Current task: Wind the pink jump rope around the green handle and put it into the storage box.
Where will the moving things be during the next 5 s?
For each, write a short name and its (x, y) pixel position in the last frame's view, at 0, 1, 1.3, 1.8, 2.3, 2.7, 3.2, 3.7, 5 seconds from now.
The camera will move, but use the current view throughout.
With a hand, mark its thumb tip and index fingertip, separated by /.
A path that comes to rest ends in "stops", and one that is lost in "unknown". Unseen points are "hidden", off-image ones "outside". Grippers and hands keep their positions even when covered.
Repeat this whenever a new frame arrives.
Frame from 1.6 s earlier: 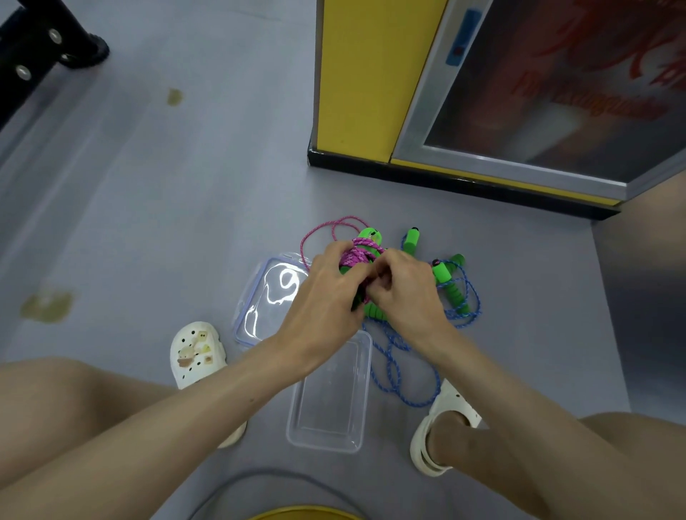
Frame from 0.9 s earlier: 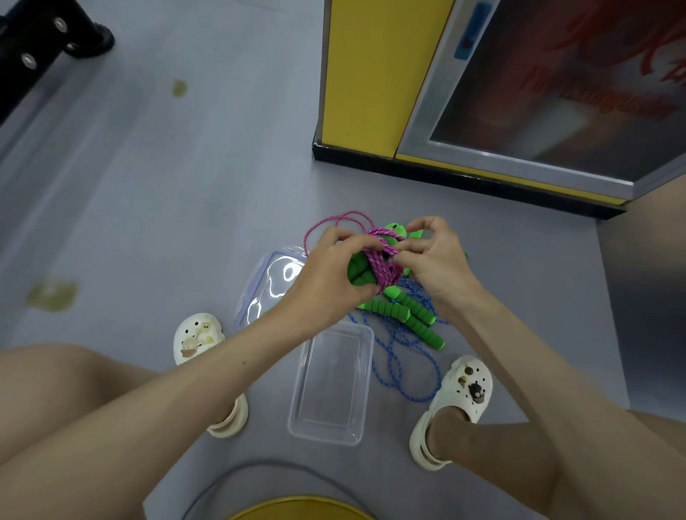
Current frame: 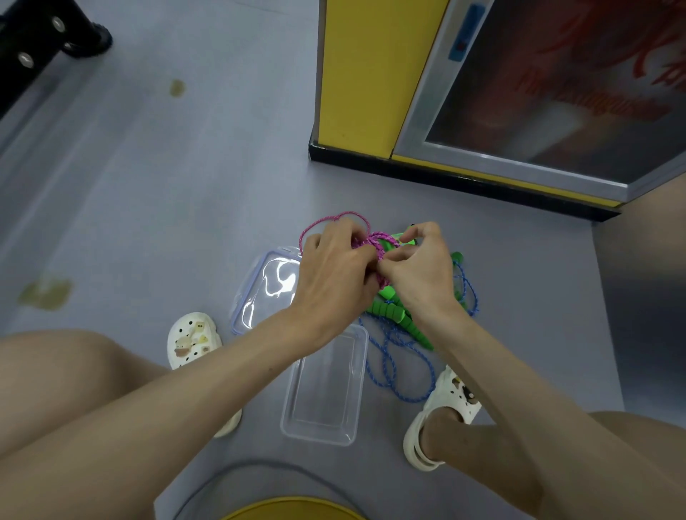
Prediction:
pink jump rope wound around green handles: (379, 255) (384, 234) (373, 225) (397, 240) (391, 246) (385, 246) (399, 232) (398, 236) (395, 250)
left hand: (369, 276)/(365, 271) (384, 257)/(377, 252) (384, 222)/(373, 229) (391, 230)/(396, 230) (385, 236)/(393, 233) (381, 237)/(385, 234) (381, 239)/(377, 241) (370, 267)/(367, 262) (366, 285)/(368, 286)
right hand: (376, 267)/(399, 238) (394, 245)/(409, 229) (385, 221)/(399, 208) (416, 207)/(372, 219) (400, 214)/(364, 223) (391, 213)/(361, 225) (371, 250)/(400, 204) (377, 270)/(395, 200) (365, 275)/(403, 222)

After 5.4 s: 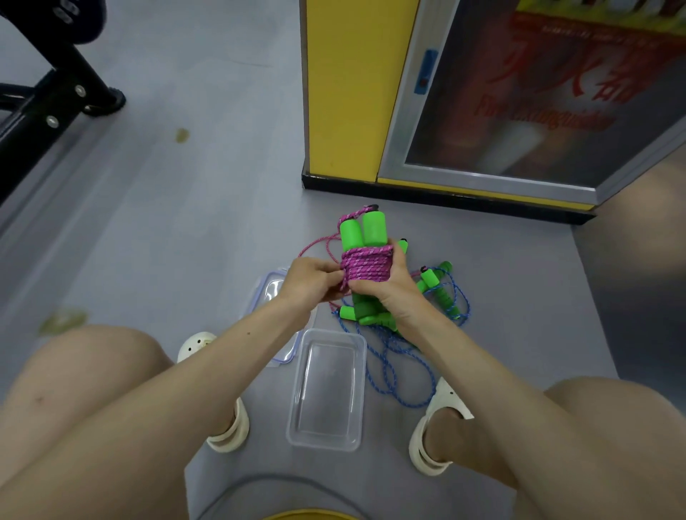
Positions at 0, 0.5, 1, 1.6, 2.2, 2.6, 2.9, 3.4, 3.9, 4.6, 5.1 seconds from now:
pink jump rope wound around green handles: (367, 264) (375, 287) (355, 301) (347, 294) (358, 353) (357, 367) (350, 369) (344, 371) (343, 380) stops
left hand: (342, 277)/(351, 275) (352, 289)/(351, 280) (378, 299)/(369, 289) (345, 283)/(345, 278) (372, 355)/(365, 341) (368, 368)/(365, 357) (359, 365)/(359, 356) (348, 364)/(343, 357) (343, 373)/(331, 369) (344, 371)/(332, 368) (335, 333)/(333, 337)
right hand: (345, 285)/(378, 242) (383, 283)/(370, 282) (362, 297)/(348, 303) (375, 284)/(358, 303) (371, 297)/(359, 318) (369, 315)/(358, 339) (360, 315)/(351, 341) (351, 333)/(347, 344) (364, 382)/(360, 381) (362, 375)/(362, 382) (379, 340)/(378, 338)

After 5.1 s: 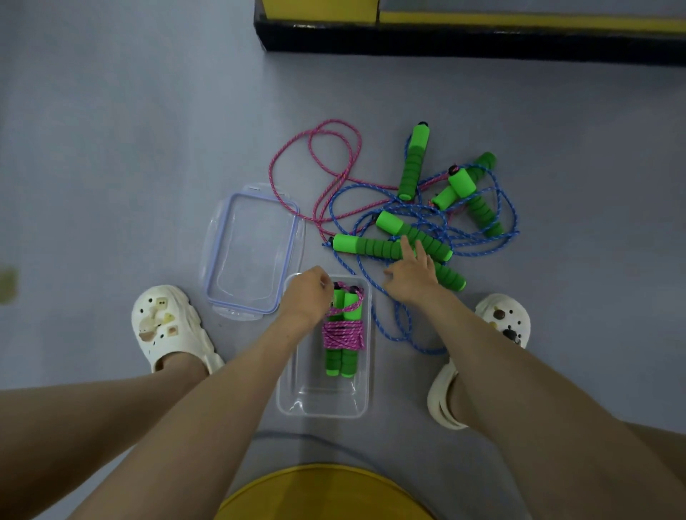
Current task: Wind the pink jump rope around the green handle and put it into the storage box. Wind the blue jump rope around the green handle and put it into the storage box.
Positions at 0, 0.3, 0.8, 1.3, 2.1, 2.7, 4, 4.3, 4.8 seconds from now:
blue jump rope with green handles: (370, 248) (380, 256) (357, 315) (278, 379) (318, 255) (213, 176) (316, 201) (324, 154) (113, 98)
left hand: (326, 278)/(324, 281) (335, 283)/(332, 286) (374, 261)/(368, 261) (396, 337)/(382, 304) (398, 247)/(386, 198) (325, 121)/(291, 156) (384, 170)/(369, 172) (400, 97)/(372, 106) (220, 75)/(183, 72)
right hand: (388, 281)/(387, 275) (401, 279)/(386, 276) (385, 323)/(386, 310) (387, 289)/(389, 293) (444, 110)/(417, 160) (387, 256)/(387, 258) (459, 120)/(431, 155) (380, 256)/(386, 260) (506, 156)/(526, 201)

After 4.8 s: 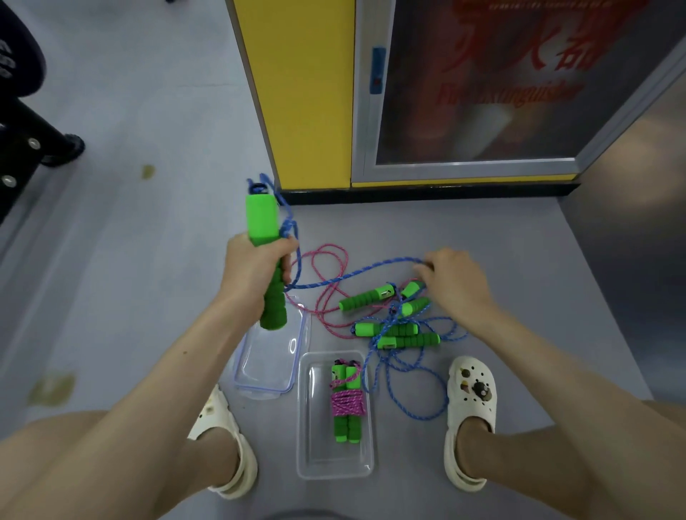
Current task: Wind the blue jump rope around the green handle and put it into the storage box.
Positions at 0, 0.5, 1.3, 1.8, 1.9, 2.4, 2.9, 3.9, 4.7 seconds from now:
blue jump rope with green handles: (269, 257) (338, 274) (319, 266) (263, 257) (280, 260) (339, 285) (324, 269) (332, 284) (317, 276)
left hand: (295, 244)/(286, 246) (370, 265)/(365, 263) (342, 244)/(336, 253) (289, 238)/(276, 248) (307, 245)/(297, 253) (369, 279)/(361, 277) (346, 245)/(342, 251) (363, 285)/(353, 286) (341, 251)/(337, 257)
right hand: (416, 262)/(430, 282) (377, 250)/(367, 258) (358, 325)/(351, 322) (391, 282)/(401, 302) (385, 277)/(388, 294) (368, 238)/(349, 258) (384, 313)/(365, 289) (359, 279)/(355, 290) (355, 314)/(358, 276)

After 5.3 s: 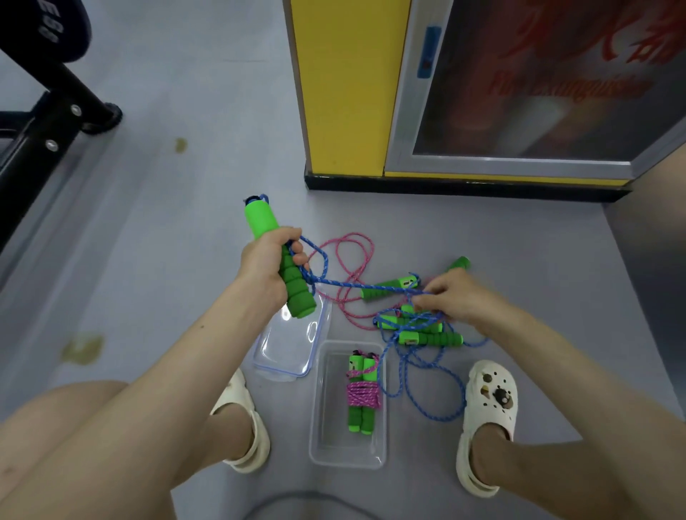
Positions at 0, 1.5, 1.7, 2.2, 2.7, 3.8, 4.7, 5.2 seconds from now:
blue jump rope with green handles: (283, 257) (349, 268) (325, 264) (287, 251) (367, 275) (280, 245) (376, 273) (356, 255)
left hand: (302, 234)/(294, 235) (370, 244)/(367, 251) (345, 243)/(338, 242) (305, 239)/(302, 244) (404, 271)/(396, 272) (301, 234)/(292, 238) (414, 275)/(402, 269) (381, 234)/(381, 241)
right hand: (410, 304)/(418, 315) (379, 321)/(378, 295) (384, 313)/(393, 282) (421, 263)/(431, 293) (402, 244)/(385, 260) (432, 281)/(447, 300) (405, 250)/(394, 263) (382, 317)/(373, 298)

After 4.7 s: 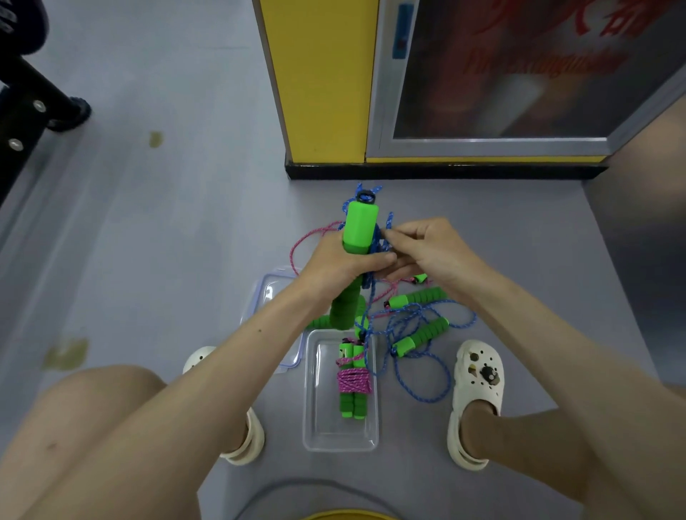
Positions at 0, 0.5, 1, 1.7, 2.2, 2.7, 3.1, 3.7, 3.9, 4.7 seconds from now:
blue jump rope with green handles: (356, 259) (336, 242) (285, 232) (359, 253) (339, 240) (331, 237) (334, 236) (307, 243) (318, 243) (380, 273)
left hand: (393, 259)/(382, 254) (359, 219)/(359, 226) (310, 209)/(300, 215) (403, 259)/(387, 252) (364, 229)/(365, 233) (354, 218)/(354, 223) (350, 207)/(343, 214) (333, 220)/(329, 226) (347, 224)/(334, 231) (372, 243)/(377, 254)
right hand: (384, 235)/(374, 249) (364, 303)/(356, 284) (387, 270)/(401, 285) (391, 213)/(383, 230) (390, 282)/(382, 260) (415, 280)/(394, 275) (369, 316)/(366, 262) (392, 240)/(400, 259) (388, 243)/(402, 253) (384, 230)/(370, 247)

